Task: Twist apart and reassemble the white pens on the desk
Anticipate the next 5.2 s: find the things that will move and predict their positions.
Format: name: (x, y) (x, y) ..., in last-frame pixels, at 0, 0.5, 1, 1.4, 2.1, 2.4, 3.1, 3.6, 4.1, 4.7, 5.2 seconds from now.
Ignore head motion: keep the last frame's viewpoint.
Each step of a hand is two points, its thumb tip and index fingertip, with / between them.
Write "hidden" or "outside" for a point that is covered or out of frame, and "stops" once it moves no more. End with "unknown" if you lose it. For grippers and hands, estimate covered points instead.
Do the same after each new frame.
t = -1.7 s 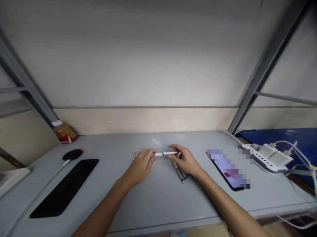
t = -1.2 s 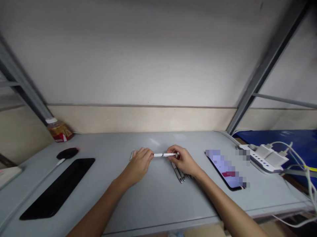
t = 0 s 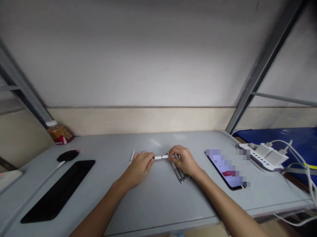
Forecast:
left hand: (155, 160)/(155, 162) (155, 159)/(156, 160) (155, 159)/(158, 159) (152, 158)/(158, 156) (152, 158)/(156, 157) (153, 158)/(155, 158) stops
right hand: (170, 158)/(169, 159) (168, 156)/(164, 154) (172, 157)/(169, 157) (175, 153)/(171, 152) (174, 154)/(171, 152) (170, 157)/(167, 154) (168, 160)/(167, 151) (169, 155)/(169, 158) (168, 157)/(169, 158) (168, 158)/(167, 155) (169, 154)/(170, 160)

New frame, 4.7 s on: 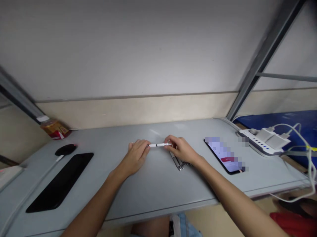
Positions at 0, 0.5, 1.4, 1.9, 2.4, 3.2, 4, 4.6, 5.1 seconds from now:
white pen with grey grip: (152, 145) (152, 146) (171, 139) (180, 140) (179, 140) (164, 150) (171, 157) stops
white pen with grey grip: (125, 155) (125, 155) (125, 155) (125, 155) (124, 159) (128, 157) (133, 154) (146, 141) (151, 136)
left hand: (150, 148)/(152, 149) (150, 148)/(152, 149) (148, 146)/(150, 139) (134, 144)/(131, 138) (132, 148)/(131, 145) (135, 146)/(134, 144) (139, 145)/(141, 142) (153, 144)/(157, 141) (152, 142)/(152, 143)
right hand: (165, 147)/(165, 144) (167, 143)/(168, 150) (177, 130)/(176, 132) (180, 129)/(178, 124) (178, 130)/(176, 126) (159, 145)/(155, 136) (163, 153)/(162, 144) (163, 142)/(160, 136) (166, 134)/(169, 145)

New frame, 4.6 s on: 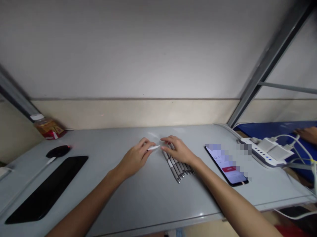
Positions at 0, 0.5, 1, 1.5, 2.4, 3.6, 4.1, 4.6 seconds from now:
white pen with grey grip: (146, 151) (152, 146) (150, 147) (152, 148) stops
left hand: (152, 150)/(157, 147) (151, 148)/(151, 148) (148, 148)/(148, 153) (151, 150)/(153, 151) (152, 150)/(151, 155) (151, 150)/(154, 148) (153, 151)/(153, 152) (152, 150)/(152, 153)
right hand: (162, 148)/(160, 142) (166, 140)/(169, 151) (164, 145)/(164, 147) (164, 147)/(163, 149) (165, 149)/(162, 149) (167, 147)/(162, 143) (164, 148)/(163, 146) (168, 143)/(168, 151)

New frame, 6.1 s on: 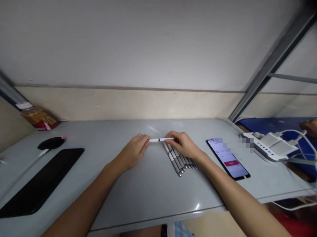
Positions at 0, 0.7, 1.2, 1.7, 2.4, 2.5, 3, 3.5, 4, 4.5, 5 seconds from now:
white pen with grey grip: (153, 140) (152, 140) (184, 136) (181, 139) (165, 149) (163, 152) (168, 162) (169, 161) hidden hidden hidden
left hand: (151, 143)/(152, 145) (145, 141)/(148, 145) (158, 152)/(161, 152) (162, 159)/(171, 153) (140, 141)/(141, 137) (140, 141)/(142, 137) (143, 143)/(146, 140) (143, 144)/(146, 141) (144, 144)/(147, 141) (146, 144)/(148, 143) (152, 147)/(154, 145)
right hand: (167, 141)/(167, 143) (166, 137)/(167, 148) (185, 122)/(183, 119) (181, 124)/(177, 120) (164, 144)/(159, 132) (161, 148)/(156, 136) (159, 157)/(158, 146) (161, 159)/(167, 137) (167, 152)/(168, 139) (177, 152)/(165, 136) (170, 150)/(167, 129)

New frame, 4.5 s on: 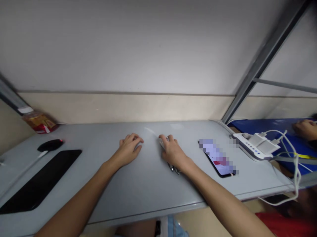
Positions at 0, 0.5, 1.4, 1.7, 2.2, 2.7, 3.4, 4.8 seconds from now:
bunch of white pens: (170, 155) (168, 155) (157, 143) (154, 144) (153, 146) (150, 147) (142, 147) (136, 152)
left hand: (141, 146)/(143, 145) (146, 148)/(149, 146) (163, 163)/(158, 136) (164, 165)/(167, 146) (166, 164)/(168, 146) (163, 158)/(164, 149) (158, 148)/(155, 151) (147, 146)/(143, 140)
right hand: (169, 153)/(159, 138) (162, 151)/(161, 132) (154, 140)/(175, 119) (149, 146)/(169, 124) (146, 149)/(162, 122) (143, 157)/(148, 140) (154, 137)/(154, 132) (151, 156)/(148, 144)

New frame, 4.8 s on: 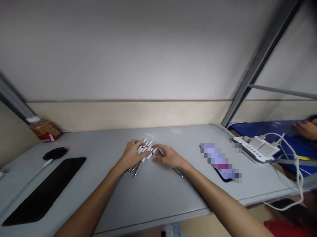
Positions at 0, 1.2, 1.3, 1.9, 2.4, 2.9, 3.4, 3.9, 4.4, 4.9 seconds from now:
white pen with grey grip: (174, 168) (174, 168) (174, 168) (174, 168) (174, 168) (174, 168) (174, 168) (174, 168) (170, 159) (166, 154)
left hand: (150, 152)/(146, 146) (149, 150)/(149, 143) (149, 149)/(150, 142) (148, 149)/(147, 147) (143, 149)/(147, 145) (138, 150)/(144, 141) (142, 150)/(144, 141) (135, 149)/(140, 140) (133, 150)/(137, 144) (133, 148)/(137, 144)
right hand: (154, 161)/(151, 149) (153, 162)/(151, 146) (153, 162)/(151, 147) (153, 165)/(149, 151) (154, 164)/(149, 155) (154, 165)/(148, 150) (154, 164)/(149, 150) (154, 157)/(151, 145) (163, 140)/(160, 139) (164, 143)/(161, 137)

